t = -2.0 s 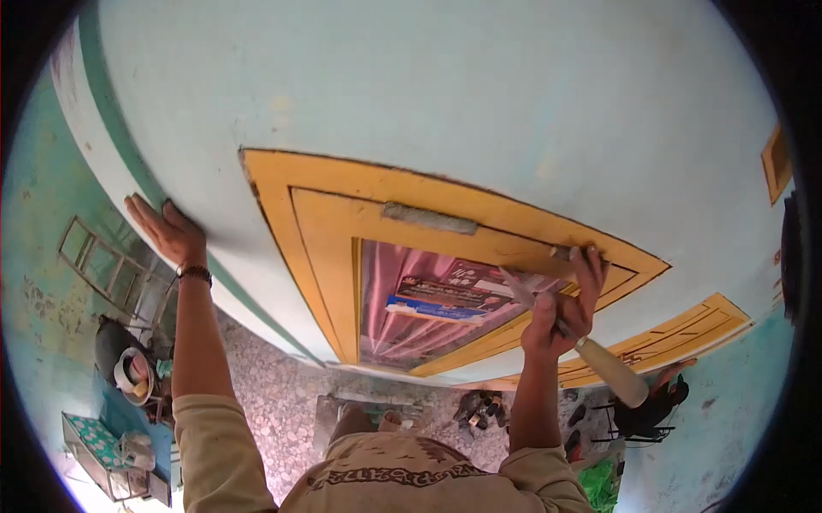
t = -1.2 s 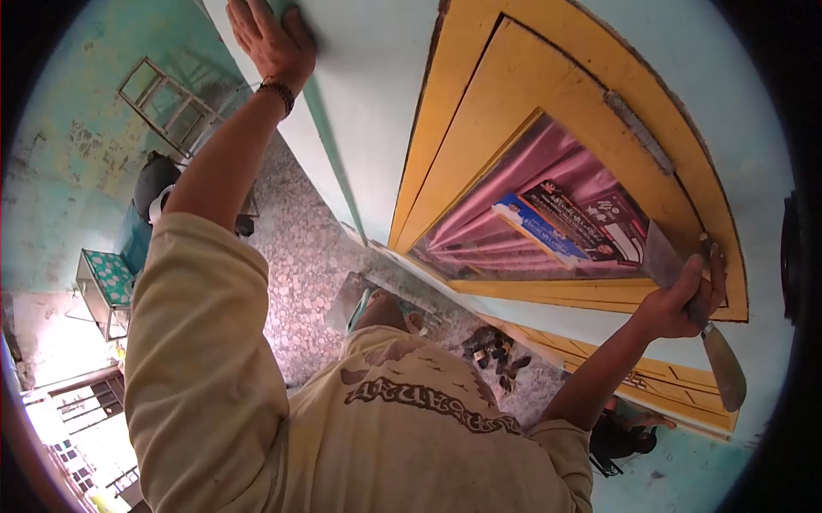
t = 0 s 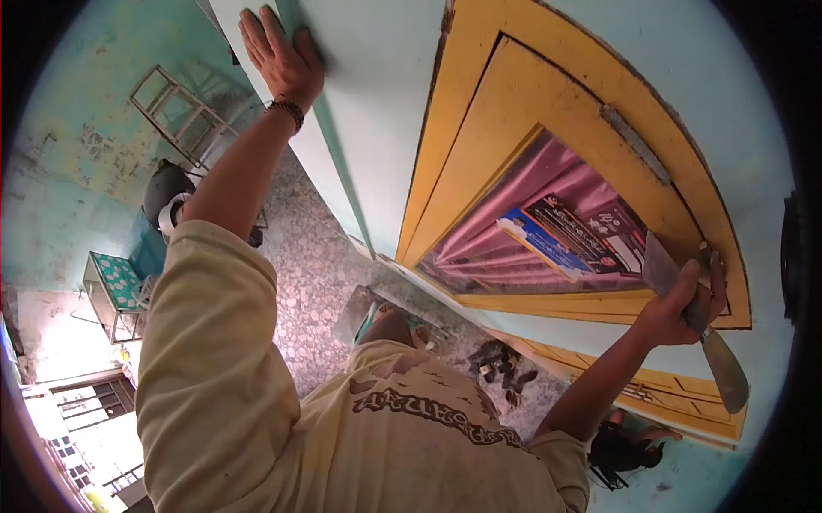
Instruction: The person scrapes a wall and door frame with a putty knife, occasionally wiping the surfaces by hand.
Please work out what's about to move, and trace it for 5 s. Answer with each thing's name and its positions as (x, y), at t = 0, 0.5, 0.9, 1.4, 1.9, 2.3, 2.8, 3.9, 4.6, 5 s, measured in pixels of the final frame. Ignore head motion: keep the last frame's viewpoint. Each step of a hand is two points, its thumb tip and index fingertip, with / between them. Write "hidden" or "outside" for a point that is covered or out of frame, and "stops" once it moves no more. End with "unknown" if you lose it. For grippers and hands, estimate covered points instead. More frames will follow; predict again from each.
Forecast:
right hand: (695, 262)/(681, 277) (698, 266)/(682, 274) (699, 266)/(680, 279) (696, 265)/(678, 286) (696, 264)/(678, 285) (695, 266)/(680, 282) (692, 267)/(692, 261) (690, 262)/(686, 272) (688, 265)/(683, 275) (690, 264)/(683, 280)

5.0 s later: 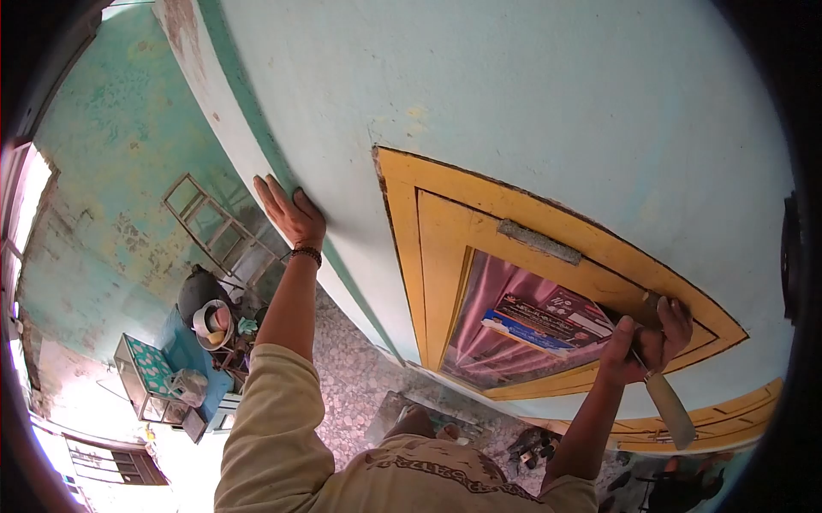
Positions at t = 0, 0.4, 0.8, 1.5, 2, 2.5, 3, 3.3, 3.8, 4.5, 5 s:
putty knife with beige handle: (646, 372) (646, 372) (645, 371) (645, 373) (642, 370) (656, 378) (642, 377) (656, 365) (708, 407) hidden hidden
left hand: (296, 190)/(267, 175) (296, 191)/(267, 175) (295, 191)/(267, 175) (295, 193)/(267, 177) (295, 193)/(268, 178) (538, 280)/(561, 246) (549, 268)/(567, 240) (541, 273)/(567, 243) (539, 276)/(566, 248) (529, 283)/(560, 253) (530, 289)/(557, 256)
right hand: (630, 319)/(635, 332) (631, 318)/(635, 335) (631, 317)/(634, 334) (628, 317)/(634, 333) (626, 315)/(634, 328) (629, 331)/(638, 354) (636, 336)/(641, 361) (641, 323)/(646, 344) (700, 343)/(696, 342) unknown

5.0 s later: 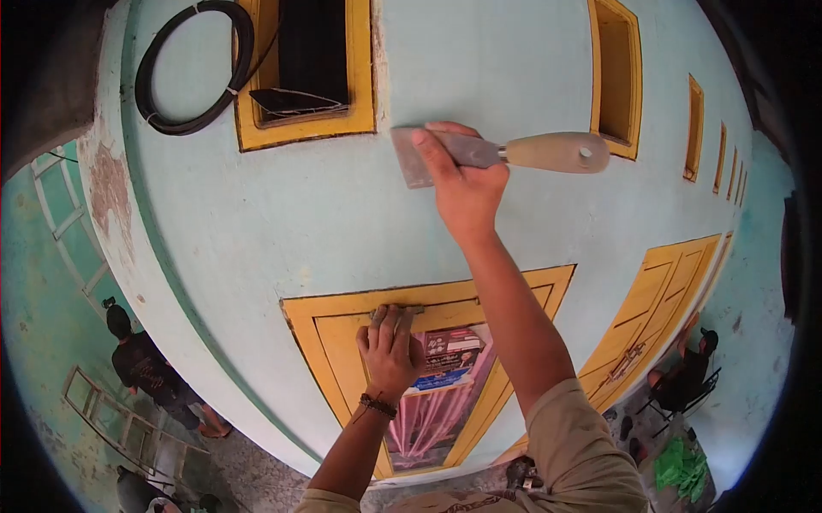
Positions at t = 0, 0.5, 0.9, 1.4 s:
putty knife with beige handle: (501, 154) (496, 147) (488, 152) (448, 153)
left hand: (405, 338)/(408, 311) (343, 215)/(337, 173) (342, 188)/(327, 141) (346, 210)/(328, 166)
right hand: (426, 134)/(438, 132) (420, 132)/(428, 129) (411, 130)/(421, 125) (386, 145)/(391, 140)

